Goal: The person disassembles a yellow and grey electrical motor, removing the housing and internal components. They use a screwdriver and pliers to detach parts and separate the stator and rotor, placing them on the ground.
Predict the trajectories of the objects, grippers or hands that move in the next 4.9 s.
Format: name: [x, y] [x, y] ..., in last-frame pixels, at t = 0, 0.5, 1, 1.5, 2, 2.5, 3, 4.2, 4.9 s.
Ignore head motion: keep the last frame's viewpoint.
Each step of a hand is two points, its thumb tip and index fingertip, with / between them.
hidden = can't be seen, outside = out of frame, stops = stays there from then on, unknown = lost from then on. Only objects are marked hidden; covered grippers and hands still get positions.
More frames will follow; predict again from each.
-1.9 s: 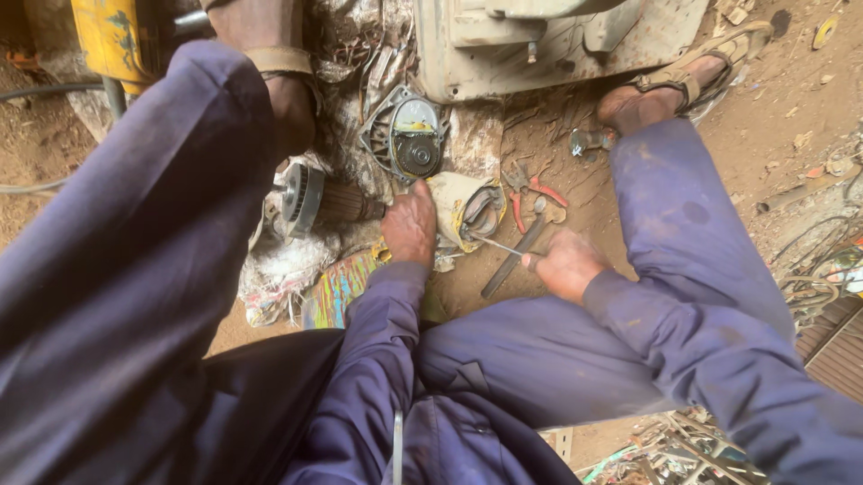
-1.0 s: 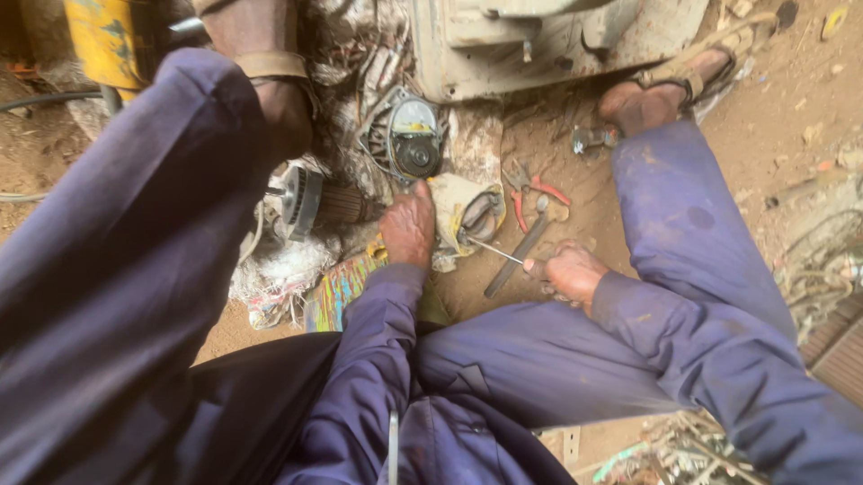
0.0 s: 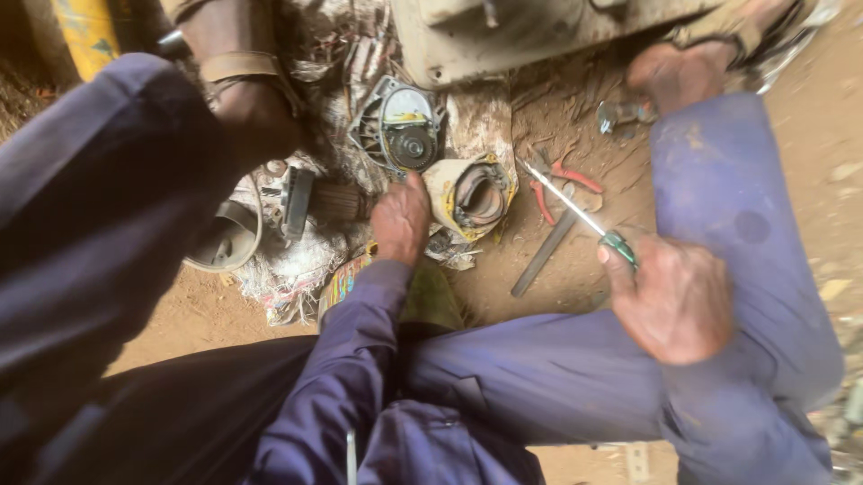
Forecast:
green-handled screwdriver: [593, 225] [603, 265] [600, 254] [595, 273] [579, 360] [559, 57] outside outside outside
yellow motor housing with stator: [465, 198] [450, 200] [465, 163] [471, 99] stops
left hand: [407, 190]/[405, 192] [391, 204]/[394, 196] [427, 195]/[421, 181] [579, 228]/[620, 229] [635, 299]/[640, 324] [503, 102]/[524, 95] outside outside outside
right hand: [604, 248]/[613, 243] [623, 295]/[643, 273] [619, 286]/[632, 266] [612, 287]/[574, 299] [566, 354]/[528, 344] outside [670, 196]/[660, 156] [659, 224]/[652, 178] [721, 51]/outside

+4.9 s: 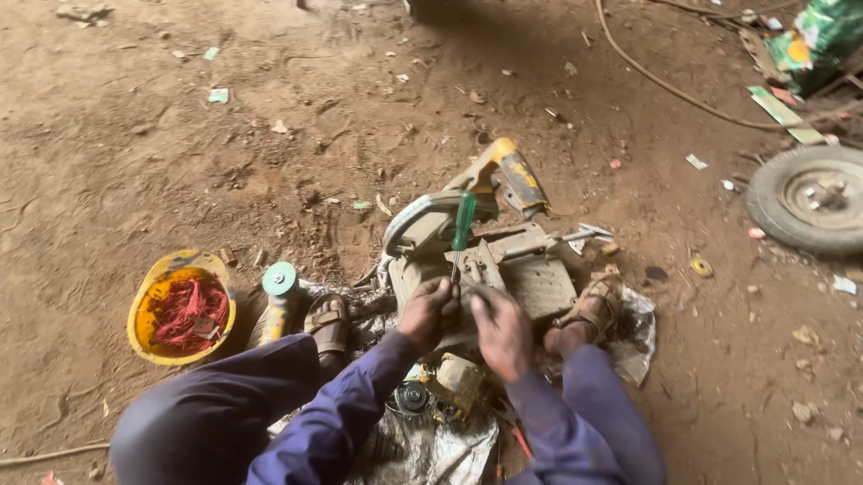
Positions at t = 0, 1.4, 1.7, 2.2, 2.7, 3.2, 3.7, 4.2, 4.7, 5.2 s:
green-handled screwdriver: [458, 249] [465, 211] [448, 224] [463, 209] [494, 201] [442, 233] [426, 267] hidden hidden hidden
red-handled pliers: [518, 436] [518, 436] [518, 436] [518, 436] [518, 436] [518, 436] [518, 436] [518, 436] [529, 423] [526, 403]
left hand: [449, 277]/[454, 287] [375, 383]/[392, 342] [384, 364]/[392, 347] [391, 380]/[391, 353] [396, 364]/[399, 356] [394, 359]/[397, 348] [384, 322]/[392, 303] [395, 310]/[407, 303] [407, 300]/[403, 297] [448, 284]/[434, 280]
right hand: [477, 299]/[475, 286] [455, 223]/[446, 225] [451, 224]/[443, 233] [454, 227]/[441, 238] [461, 216]/[452, 225] [444, 230]/[439, 236] [419, 278]/[408, 295] [472, 353]/[464, 358] [544, 339]/[554, 343] [543, 321]/[553, 318]

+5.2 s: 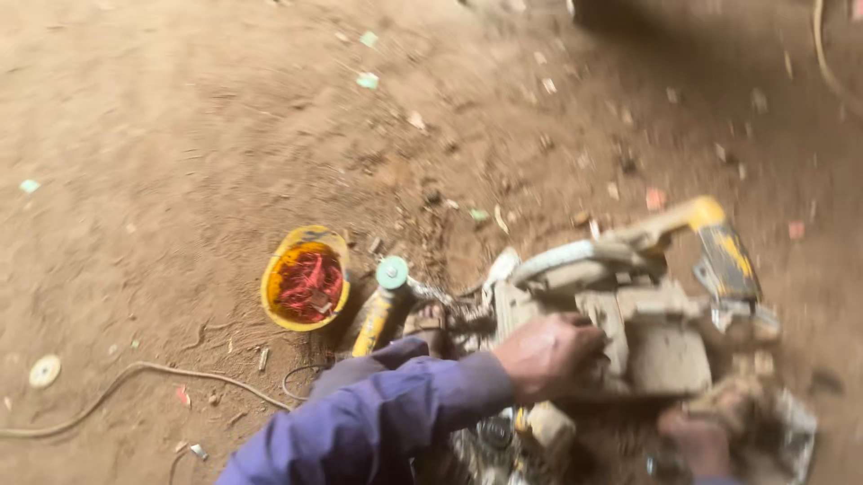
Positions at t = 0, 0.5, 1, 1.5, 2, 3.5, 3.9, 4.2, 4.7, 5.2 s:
green-handled screwdriver: hidden hidden [565, 355] hidden hidden [339, 272] [337, 280] [371, 297] [463, 344] [637, 433]
red-handled pliers: outside [644, 476] [647, 457] [626, 440] [591, 446] [482, 469] [486, 473] [489, 475] [496, 481] [496, 481]
thin metal file: hidden hidden hidden hidden hidden hidden hidden [261, 319] [358, 324] [587, 336]
left hand: [604, 369]/[585, 357] [586, 336]/[582, 331] [583, 325]/[578, 326] [611, 338]/[594, 331] [607, 352]/[587, 348] [344, 271]/[338, 274] [347, 280]/[333, 283] [318, 289]/[312, 290] [580, 398]/[578, 366] [590, 312]/[592, 350]
right hand: [670, 408]/[684, 408] [663, 412]/[674, 405] [629, 465]/[644, 439] [590, 441]/[624, 410] [574, 445]/[600, 425] [478, 473]/[484, 437] [465, 441]/[474, 413] [473, 413]/[483, 389] [566, 410]/[575, 387] [696, 464]/[696, 438]

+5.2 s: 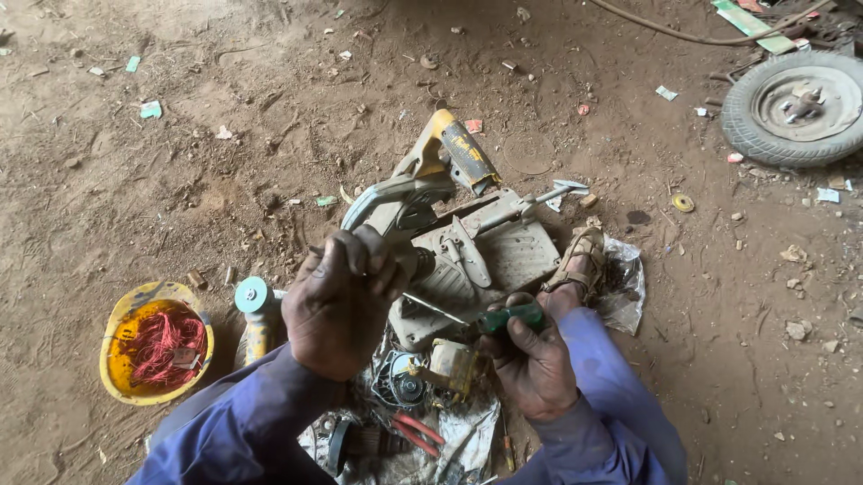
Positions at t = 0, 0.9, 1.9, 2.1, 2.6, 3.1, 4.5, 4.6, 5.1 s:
green-handled screwdriver: [469, 323] [466, 325] [497, 337] [476, 331] [464, 349] [464, 351] [465, 381] [468, 374] [533, 364]
thin metal file: [337, 260] [393, 291] [235, 228] [282, 272] [372, 356] [367, 351] hidden hidden hidden
left hand: [330, 237]/[348, 271] [407, 291]/[421, 300] [281, 232]/[306, 238] [374, 284]/[389, 293] [417, 354]/[427, 351] [411, 356]/[423, 356] [427, 375]/[429, 375] [428, 373]/[425, 377] [451, 362]/[437, 350]
right hand: [516, 323]/[513, 303] [506, 333]/[491, 338] [509, 336]/[495, 344] [496, 341]/[484, 333] [479, 357]/[477, 346] [477, 362]/[475, 346] [479, 378]/[472, 383] [480, 376]/[474, 385] [545, 373]/[555, 372]

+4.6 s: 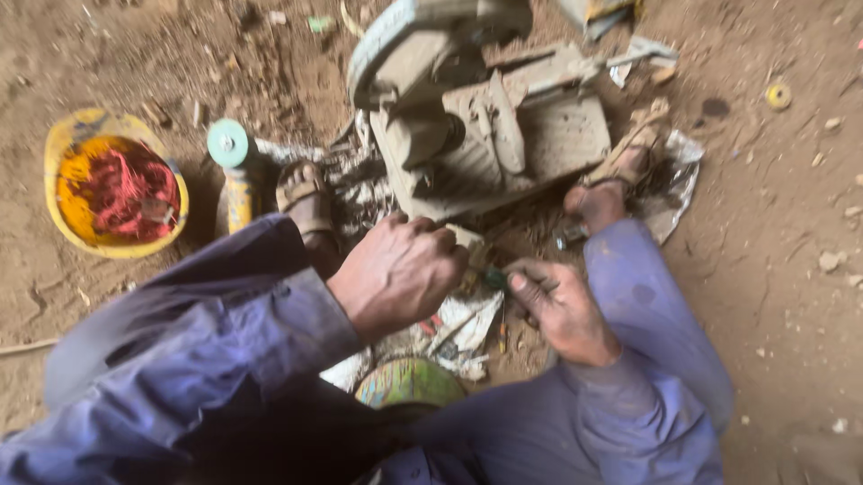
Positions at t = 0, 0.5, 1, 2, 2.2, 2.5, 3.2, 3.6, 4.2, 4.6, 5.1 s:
green-handled screwdriver: [491, 276] [567, 274] [555, 291] [523, 348] [517, 355] [517, 365] [505, 357] [504, 354] [512, 366] [503, 355] [499, 355]
yellow motor housing with stator: [467, 251] [467, 251] [462, 263] [472, 312] stops
left hand: [447, 274]/[442, 275] [463, 250]/[448, 234] [448, 306]/[442, 284] [433, 339]/[426, 329] [436, 342]/[432, 345] [437, 345]/[433, 345] stops
right hand: [506, 282]/[494, 287] [581, 288]/[591, 286] [577, 302]/[585, 300] [540, 362]/[537, 347] [531, 371]/[529, 357] [531, 381]/[531, 364] [518, 371]/[516, 358] [520, 369]/[516, 355] [523, 370]/[534, 383] [510, 369]/[522, 371] [522, 377]/[518, 353]

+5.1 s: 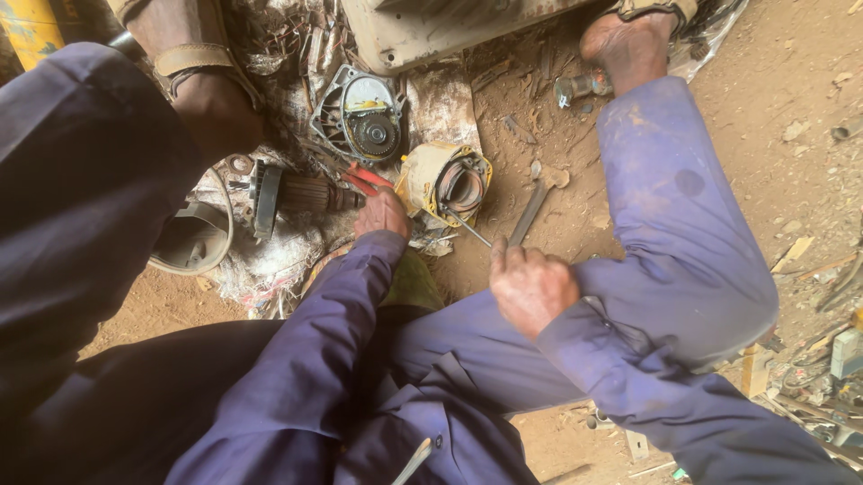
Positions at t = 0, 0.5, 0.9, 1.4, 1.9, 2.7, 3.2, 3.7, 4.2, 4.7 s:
green-handled screwdriver: [485, 242] [495, 241] [488, 247] [560, 225] [600, 220] [591, 244] [604, 236] [608, 232] [604, 226] [526, 215]
yellow motor housing with stator: [446, 183] [447, 187] [448, 192] [438, 178] [414, 184] [405, 186] [425, 177] stops
left hand: [403, 215]/[394, 210] [397, 212]/[393, 210] [400, 207]/[396, 199] [393, 195]/[383, 189] [366, 201]/[368, 197] [360, 194]/[354, 199] [394, 225]/[393, 220] [405, 226]/[406, 223] [410, 227]/[407, 225] [413, 225]/[412, 221]
right hand: [513, 268]/[508, 240] [506, 251]/[520, 259] [501, 266]/[512, 270] [572, 244]/[580, 239] [616, 250]/[625, 232] [612, 275]/[624, 251] [627, 269]/[636, 245] [630, 260]/[639, 239] [626, 253]/[634, 236] [545, 236]/[546, 216]

